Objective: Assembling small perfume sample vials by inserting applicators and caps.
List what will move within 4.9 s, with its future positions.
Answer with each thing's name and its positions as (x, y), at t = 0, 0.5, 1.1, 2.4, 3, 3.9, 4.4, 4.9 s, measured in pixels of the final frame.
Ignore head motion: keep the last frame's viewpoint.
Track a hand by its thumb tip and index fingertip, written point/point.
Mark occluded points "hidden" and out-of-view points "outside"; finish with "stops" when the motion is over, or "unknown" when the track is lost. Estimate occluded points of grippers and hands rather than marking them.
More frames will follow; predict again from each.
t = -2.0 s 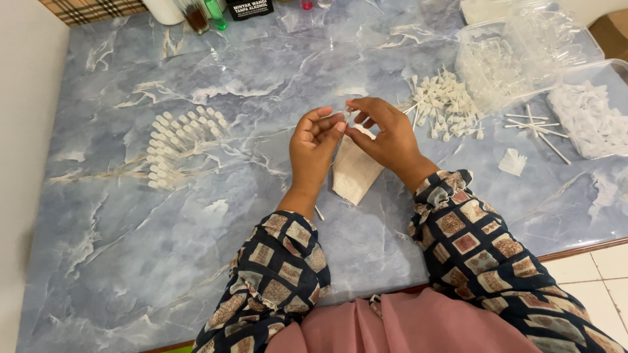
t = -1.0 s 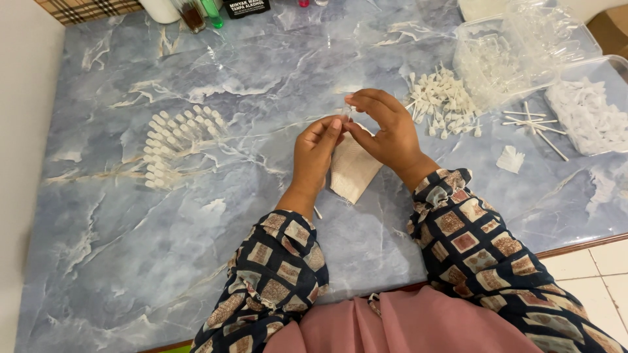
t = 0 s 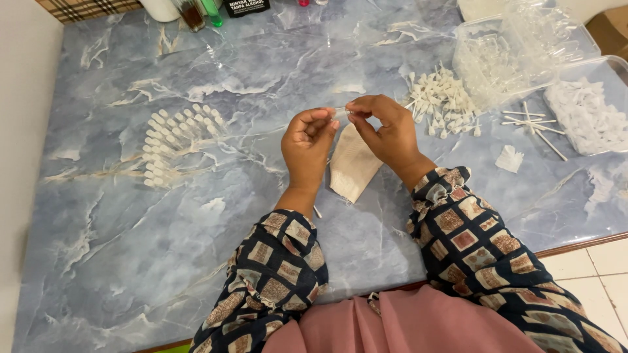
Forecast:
beige wiping cloth: (353, 166) (353, 166) (353, 166) (353, 166) (353, 166) (353, 166) (354, 162) (360, 154)
left hand: (338, 123)/(325, 114) (341, 124)/(331, 111) stops
right hand: (350, 115)/(349, 107) (351, 114)/(354, 103) (349, 117)/(350, 105) (346, 118)/(350, 108) (340, 124)/(343, 112) (359, 132)/(360, 108) (353, 137)/(352, 124) (362, 122)/(372, 114)

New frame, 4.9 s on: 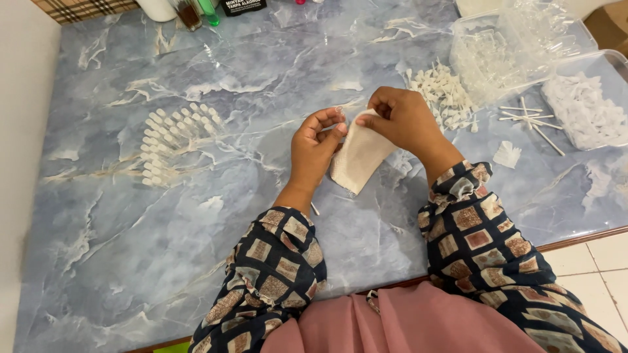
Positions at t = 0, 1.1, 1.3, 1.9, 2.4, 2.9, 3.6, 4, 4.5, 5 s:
small clear glass vial: (339, 119) (333, 108) (333, 107) (333, 108) stops
beige wiping cloth: (360, 152) (346, 136) (346, 135) (346, 136) (347, 136) (346, 137) (346, 137) (342, 133) (350, 137) (352, 135)
left hand: (342, 125)/(336, 110) (339, 121)/(332, 106) (339, 121)/(334, 103) (337, 120)/(330, 104) (340, 122)/(334, 106) (341, 122)/(333, 109) (339, 121)/(333, 107) (333, 117)/(330, 107) (334, 117)/(330, 108) (327, 112)/(327, 103)
right hand: (363, 121)/(372, 113) (344, 114)/(345, 115) (342, 111)/(348, 101) (344, 116)/(348, 109) (345, 115)/(348, 108) (344, 116)/(347, 109) (345, 115)/(347, 109) (340, 113)/(337, 100) (336, 122)/(335, 105) (345, 119)/(345, 105)

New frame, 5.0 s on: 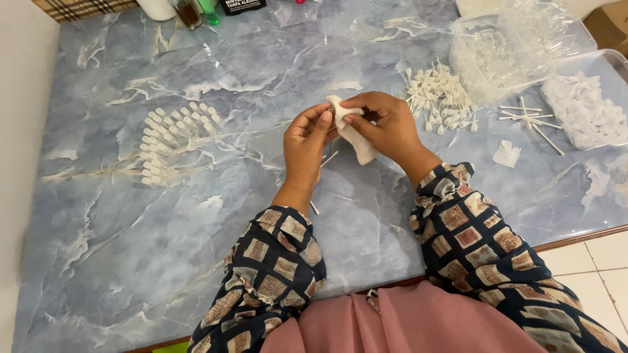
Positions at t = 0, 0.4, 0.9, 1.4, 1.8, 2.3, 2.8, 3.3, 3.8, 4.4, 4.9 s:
left hand: (327, 111)/(327, 102) (334, 118)/(329, 105) (331, 115)/(330, 105) (339, 119)/(335, 105) (336, 117)/(337, 111) (325, 115)/(324, 105) (328, 117)/(326, 106) (339, 123)/(335, 110) (335, 119)/(332, 109) (331, 118)/(328, 107) (331, 118)/(328, 107)

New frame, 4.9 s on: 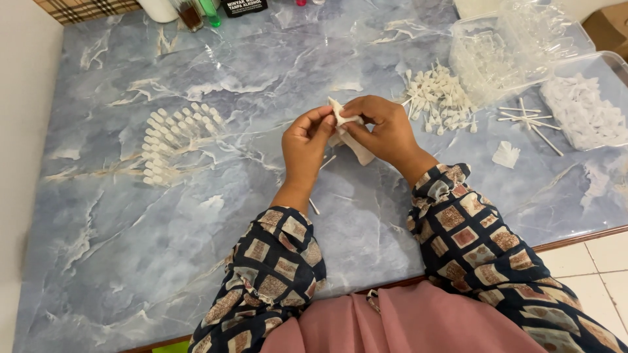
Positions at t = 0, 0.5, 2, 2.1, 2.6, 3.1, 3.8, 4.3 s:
beige wiping cloth: (350, 136) (352, 136) (346, 141) (346, 141) hidden hidden (357, 147) (357, 147)
white cotton swab: (328, 163) (328, 163) (328, 163) (328, 163) (327, 162) (326, 167) (341, 108) (344, 109)
left hand: (331, 117)/(328, 107) (338, 119)/(335, 113) (331, 118)/(327, 103) (332, 118)/(328, 102) (332, 120)/(329, 105) (328, 118)/(324, 103) (325, 121)/(316, 100) (328, 122)/(323, 104)
right hand: (344, 123)/(344, 113) (349, 117)/(349, 106) (348, 137)/(343, 130) (345, 140)/(339, 131) (338, 158)/(339, 152) (334, 159)/(340, 156) (357, 110)/(358, 109) (365, 103)/(363, 109)

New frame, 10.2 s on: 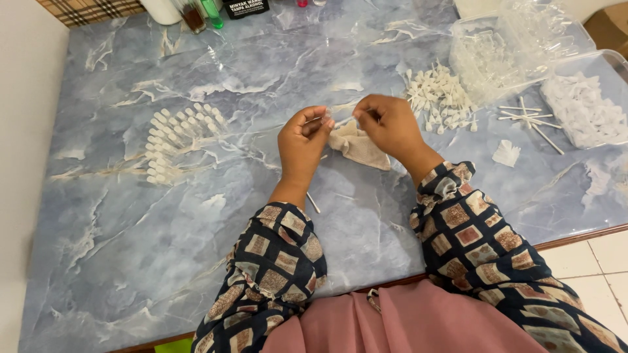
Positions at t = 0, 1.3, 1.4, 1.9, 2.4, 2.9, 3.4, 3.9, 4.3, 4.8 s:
small clear glass vial: (319, 121) (334, 132) (334, 132) (334, 135) (334, 135) hidden hidden hidden (332, 140) (323, 133)
white cotton swab: (344, 121) (340, 168) (340, 168) (340, 168) (340, 168) (340, 168) (340, 168) (340, 168) (340, 168) (334, 170)
white plastic applicator wand: hidden hidden hidden hidden hidden hidden (411, 90) (349, 117) (317, 138) hidden
left hand: (333, 122)/(324, 110) (334, 137)/(334, 121) (334, 138)/(333, 119) (326, 127)/(326, 103) (420, 102)/(432, 84) (419, 99)/(421, 103) (418, 93)/(415, 91) (343, 124)/(346, 112) (330, 143)/(330, 129) (324, 137)/(327, 128)
right hand: (359, 113)/(356, 114) (346, 142)/(342, 127) (346, 142)/(342, 127) (370, 119)/(367, 109) (449, 84)/(441, 79) (443, 99)/(423, 97) (415, 85)/(414, 83) (362, 113)/(357, 108) (340, 139)/(335, 131) (347, 165)/(343, 161)

